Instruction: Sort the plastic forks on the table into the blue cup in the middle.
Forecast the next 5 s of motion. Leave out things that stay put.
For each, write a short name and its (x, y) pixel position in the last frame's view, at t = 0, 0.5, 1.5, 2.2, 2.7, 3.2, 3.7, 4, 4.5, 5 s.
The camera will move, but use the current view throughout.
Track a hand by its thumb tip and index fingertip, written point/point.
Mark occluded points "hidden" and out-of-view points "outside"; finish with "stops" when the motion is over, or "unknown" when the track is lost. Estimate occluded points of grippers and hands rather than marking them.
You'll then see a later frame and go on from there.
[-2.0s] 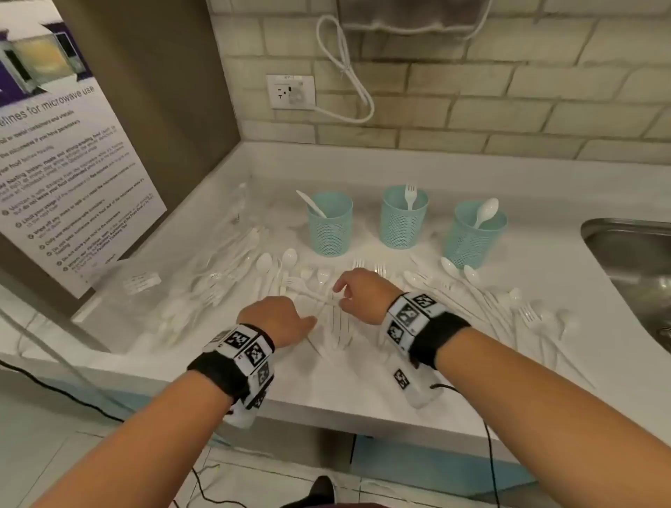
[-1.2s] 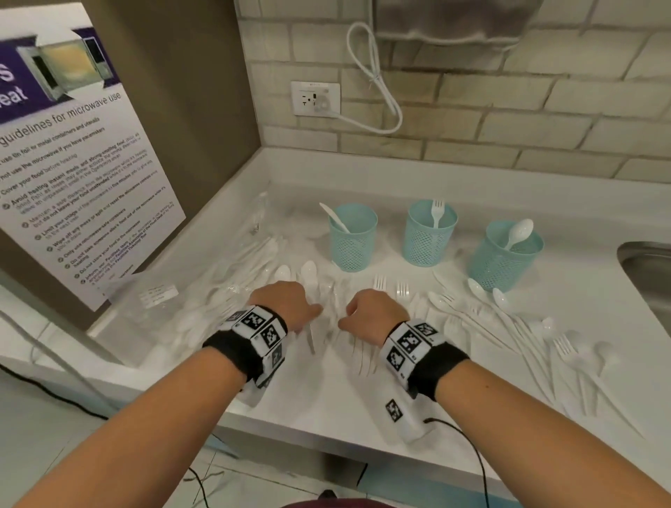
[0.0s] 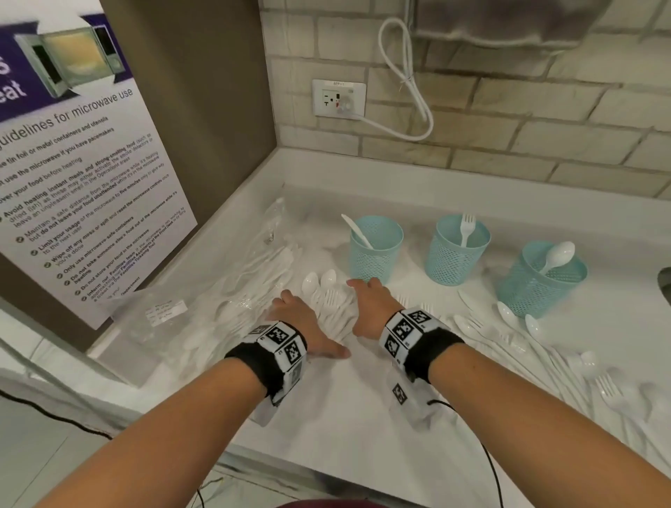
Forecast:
bunch of white plastic cutlery: (328, 301) (320, 300) (355, 260) (354, 249) (352, 244) (340, 227) (323, 210) (332, 212) (346, 220) (354, 225)
small bunch of white plastic knives: hidden hidden hidden hidden hidden (367, 239) (415, 184) (386, 226) hidden hidden
left hand: (350, 353)/(294, 299) (326, 343)/(305, 322) (343, 300)/(346, 286) (379, 279)/(377, 261) (371, 263)/(368, 274) (359, 232)/(369, 247) (340, 219)/(348, 226) (348, 222)/(352, 236) (359, 234)/(360, 231) (370, 237)/(369, 236)
right hand: (358, 324)/(350, 282) (335, 319)/(328, 289) (363, 258)/(365, 233) (353, 235)/(344, 194) (369, 243)/(367, 208) (378, 225)/(374, 216) (437, 155)/(424, 157) (390, 209)/(384, 198) (378, 186)/(371, 185) (372, 189)/(386, 197)

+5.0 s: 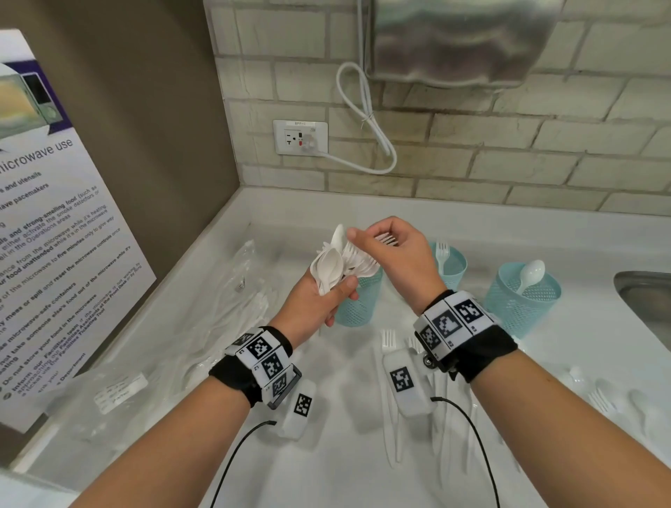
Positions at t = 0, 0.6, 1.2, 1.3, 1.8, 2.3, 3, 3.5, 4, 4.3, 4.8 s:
bunch of white plastic cutlery: (333, 265) (325, 262) (314, 254) (316, 252) (320, 246) (336, 239) (381, 242) (382, 246) (398, 232) (406, 229) (404, 239)
white plastic knife: hidden (351, 238) (377, 254) (357, 272) hidden hidden hidden hidden hidden hidden hidden
small bunch of white plastic forks: hidden hidden (346, 241) (347, 239) (354, 244) (406, 212) (428, 257) stops
white plastic fork: hidden hidden hidden hidden hidden hidden hidden hidden hidden (458, 196) (445, 254)
left hand: (352, 277)/(350, 276) (342, 267)/(343, 273) (327, 256)/(331, 262) (330, 251)/(335, 260) (323, 242)/(345, 264) (344, 236)/(358, 257) (377, 226)/(417, 248) (386, 240)/(398, 262) (402, 247)/(396, 238) (411, 240)/(405, 247) (416, 258)/(407, 235)
right hand: (351, 228)/(365, 234) (356, 215)/(356, 218) (388, 230)/(379, 223) (381, 229)/(380, 212) (340, 246)/(379, 195) (394, 212)/(393, 222) (448, 231)/(460, 220) (409, 239)/(421, 239) (388, 233)/(404, 245) (470, 167)/(468, 177) (463, 229)/(462, 226)

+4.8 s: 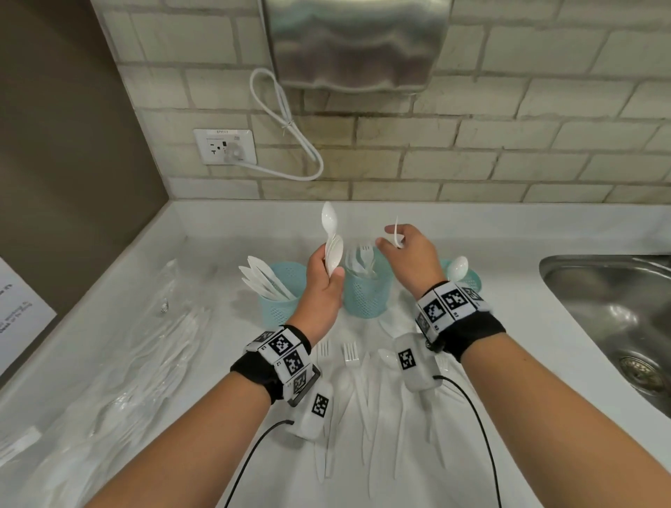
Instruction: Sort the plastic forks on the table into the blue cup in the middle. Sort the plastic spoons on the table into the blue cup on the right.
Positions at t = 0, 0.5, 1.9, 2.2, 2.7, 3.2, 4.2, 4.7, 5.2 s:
bunch of white plastic cutlery: (332, 246) (344, 251) (451, 267) (448, 273) stops
second bunch of white plastic cutlery: (367, 403) (367, 403) (367, 403) (381, 394) (364, 389) (344, 387) (361, 377) (355, 379) (357, 373)
left hand: (338, 266)/(331, 243) (344, 261)/(358, 264) (367, 366)/(358, 363) (391, 409)/(370, 388) (342, 380)/(321, 365) (323, 386)/(307, 390) (394, 447)/(331, 379) (372, 461)/(327, 389) (387, 444)/(330, 376)
right hand: (383, 233)/(385, 230) (364, 220)/(373, 242) (457, 272)/(469, 253) (438, 379)/(437, 363) (434, 381)/(438, 377) (398, 399)/(389, 400) (421, 408)/(406, 399) (426, 420)/(405, 401) (395, 399)/(379, 353)

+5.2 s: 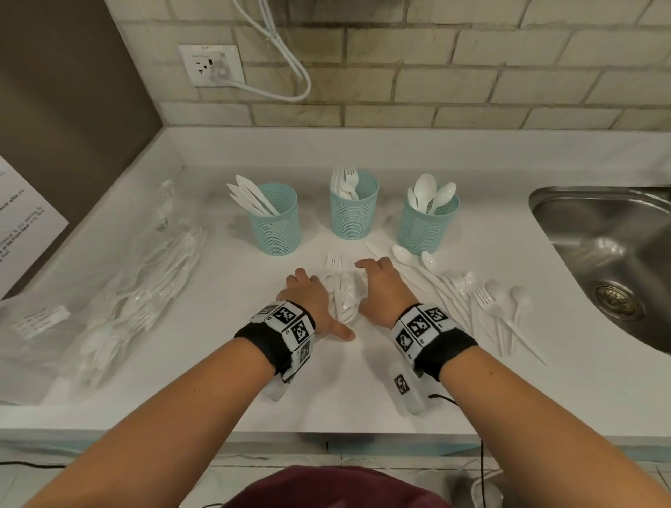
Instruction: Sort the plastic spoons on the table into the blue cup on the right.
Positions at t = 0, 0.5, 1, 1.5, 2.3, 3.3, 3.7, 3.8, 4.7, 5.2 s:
second bunch of white plastic cutlery: (343, 290) (332, 285) (328, 281) (334, 275) (304, 223) (270, 227) (266, 220) (262, 214) (208, 177) (207, 174)
white plastic knife: hidden hidden hidden hidden hidden (308, 292) (315, 265) (310, 252) (287, 109) (277, 117)
left hand: (356, 335)/(313, 285) (325, 317)/(305, 280) (319, 309)/(307, 280) (318, 299)/(309, 278) (324, 236)/(321, 215) (291, 237)/(292, 239) (288, 227)/(290, 229) (285, 222)/(292, 222) (234, 179)/(247, 175) (231, 180)/(221, 173)
right hand: (368, 302)/(357, 265) (345, 297)/(340, 262) (337, 295)/(336, 272) (334, 297)/(339, 249) (293, 184)/(287, 176) (337, 289)/(337, 282) (332, 266)/(337, 261) (326, 239)/(330, 235) (292, 72)/(292, 79) (269, 94)/(252, 107)

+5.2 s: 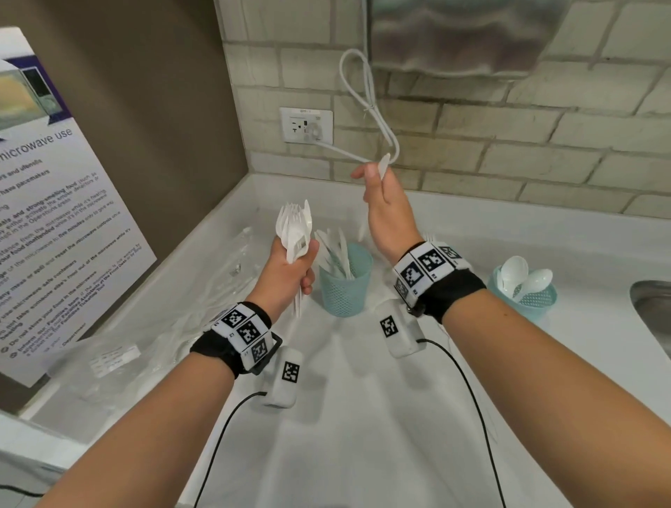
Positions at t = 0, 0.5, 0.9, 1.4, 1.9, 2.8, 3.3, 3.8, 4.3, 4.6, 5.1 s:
second bunch of white plastic cutlery: (295, 233) (310, 229) (297, 232) (309, 233) (354, 238) (391, 232) (396, 236) (410, 236) (424, 240) (425, 240) (493, 253)
white plastic knife: hidden (332, 222) (371, 205) (348, 253) hidden hidden hidden hidden hidden hidden hidden
few white plastic forks: hidden hidden hidden hidden (386, 231) (429, 255) hidden hidden hidden hidden hidden
few white plastic forks: hidden hidden hidden hidden hidden hidden (448, 222) (436, 253) hidden hidden hidden
white plastic fork: hidden hidden hidden hidden hidden hidden hidden hidden (454, 228) (470, 234) hidden
left hand: (316, 241)/(305, 231) (330, 235)/(329, 226) (317, 233)/(317, 230) (326, 241)/(312, 225) (384, 266)/(366, 237) (402, 244)/(394, 236) (427, 254)/(402, 238) (413, 250)/(414, 238) (432, 280)/(425, 243) (411, 254)/(424, 241) (481, 279)/(467, 270)
right hand: (373, 167)/(352, 176) (336, 211)/(329, 211) (389, 168)/(376, 167) (364, 206)/(353, 211) (392, 208)/(376, 216) (432, 212)/(433, 212) (476, 195)/(459, 187) (446, 227)/(449, 220) (489, 199)/(487, 203) (488, 204)/(486, 209) (504, 240)/(490, 241)

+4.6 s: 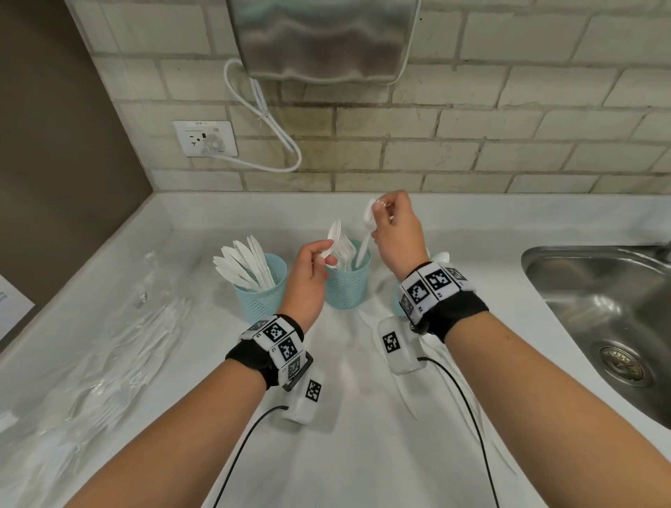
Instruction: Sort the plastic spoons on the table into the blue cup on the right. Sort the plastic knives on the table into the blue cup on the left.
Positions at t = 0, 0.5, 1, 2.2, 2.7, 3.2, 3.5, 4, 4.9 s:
second bunch of white plastic cutlery: (332, 241) (391, 245) (424, 265) stops
bunch of white plastic spoons and forks: (446, 382) (446, 382) (446, 382) (444, 371) (438, 367) (408, 349) (407, 352) (392, 354) (391, 335)
left hand: (318, 256)/(329, 243) (381, 271)/(369, 265) (393, 331)/(398, 325) (412, 390)/(390, 371) (409, 394)/(406, 374) (448, 432)/(399, 376) (405, 404)/(381, 350) (390, 387)/(377, 355) (376, 361)/(373, 341)
right hand: (377, 200)/(376, 205) (396, 232)/(387, 234) (454, 247)/(452, 236) (494, 406)/(492, 394) (502, 394)/(492, 374) (435, 398)/(418, 391) (439, 376)/(437, 335) (388, 388)/(390, 346) (398, 356)/(408, 321)

